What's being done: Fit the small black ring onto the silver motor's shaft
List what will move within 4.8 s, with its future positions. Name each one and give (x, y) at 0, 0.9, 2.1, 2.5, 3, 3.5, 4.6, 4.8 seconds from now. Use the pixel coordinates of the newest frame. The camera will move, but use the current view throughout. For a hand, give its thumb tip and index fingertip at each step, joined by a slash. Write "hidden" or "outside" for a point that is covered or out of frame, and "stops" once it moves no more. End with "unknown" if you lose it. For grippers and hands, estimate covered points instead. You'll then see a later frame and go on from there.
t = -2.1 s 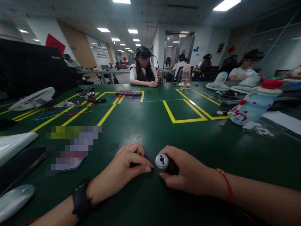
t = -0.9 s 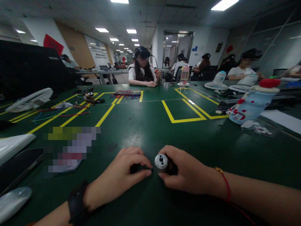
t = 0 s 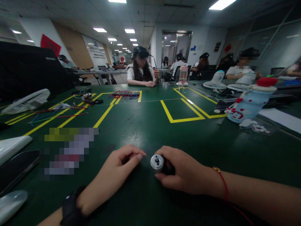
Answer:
small black ring: (157, 159) (157, 159) (149, 170) (149, 171) (149, 171) (151, 160) (157, 160) (157, 160)
left hand: (142, 154)/(147, 159) (148, 171)/(154, 147) (148, 168)/(155, 167) (132, 147)/(139, 146) (146, 176)/(151, 167) (148, 161)/(152, 163) (143, 152)/(148, 157) (137, 145)/(140, 146)

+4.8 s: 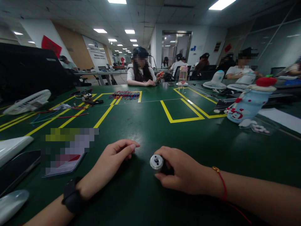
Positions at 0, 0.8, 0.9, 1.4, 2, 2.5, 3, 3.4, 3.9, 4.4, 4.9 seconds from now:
small black ring: (156, 159) (156, 159) (156, 159) (155, 157) (150, 169) (148, 170) (148, 170) (152, 157) (155, 159) stops
left hand: (136, 145)/(140, 146) (145, 165)/(148, 159) (149, 171)/(152, 160) (154, 156)/(157, 159) (149, 171)/(152, 171) (134, 146)/(137, 148) (144, 173)/(149, 168) (149, 158)/(155, 156) (152, 162)/(161, 156) (133, 141)/(136, 142) (146, 164)/(150, 161)

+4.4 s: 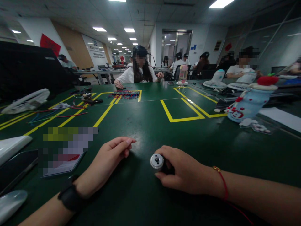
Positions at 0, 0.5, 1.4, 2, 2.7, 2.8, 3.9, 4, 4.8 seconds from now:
small black ring: (157, 159) (157, 159) (148, 159) (149, 170) (149, 170) (149, 170) (155, 156) (155, 157) (156, 159)
left hand: (133, 140)/(136, 141) (146, 163)/(150, 161) (146, 158)/(149, 160) (143, 156)/(148, 157) (131, 142)/(134, 140) (140, 160)/(144, 156) (152, 159)/(162, 151) (152, 159)/(162, 152) (143, 154)/(150, 159)

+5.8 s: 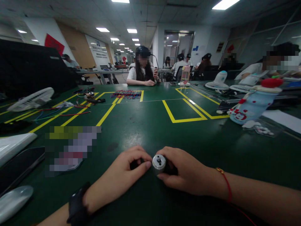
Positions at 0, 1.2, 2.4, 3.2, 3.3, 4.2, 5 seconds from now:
small black ring: (159, 159) (153, 168) (152, 161) (158, 160) (157, 160) (158, 160) (151, 160)
left hand: (150, 162)/(153, 166) (152, 170)/(155, 170) (151, 162)/(155, 164) (153, 162)/(163, 159) (152, 161)/(160, 158) (132, 138)/(136, 140) (149, 161)/(153, 160)

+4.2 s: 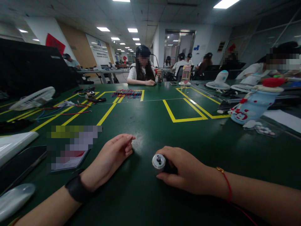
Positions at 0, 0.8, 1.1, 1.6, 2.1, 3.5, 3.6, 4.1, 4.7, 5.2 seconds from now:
small black ring: (159, 159) (152, 159) (153, 168) (152, 168) (152, 168) (158, 159) stops
left hand: (132, 137)/(136, 139) (150, 160)/(154, 159) (153, 170)/(156, 171) (138, 145)/(141, 144) (142, 158)/(144, 153) (150, 165)/(161, 159) (149, 165)/(161, 160) (134, 139)/(137, 140) (152, 163)/(159, 156) (154, 158)/(163, 161)

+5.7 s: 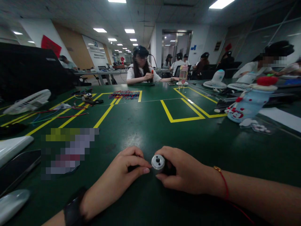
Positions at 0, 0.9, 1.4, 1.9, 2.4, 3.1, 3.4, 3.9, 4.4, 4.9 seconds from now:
small black ring: (150, 168) (148, 171) (148, 171) (153, 157) (153, 160) (154, 161) (154, 161) (154, 161) (154, 158) (149, 170)
left hand: (148, 167)/(153, 171) (134, 149)/(140, 149) (145, 177)/(150, 168) (148, 158)/(153, 157) (148, 163)/(157, 161) (136, 161)/(145, 164) (138, 159)/(144, 164) (149, 161)/(161, 156) (149, 157)/(154, 158) (149, 171)/(152, 173)
right hand: (162, 178)/(155, 165) (162, 178)/(155, 164) (161, 182)/(154, 166) (157, 182)/(155, 167) (156, 181)/(157, 168) (157, 181)/(152, 165) (157, 181)/(152, 165) (157, 181)/(156, 167) (157, 180)/(155, 167) (160, 179)/(154, 165)

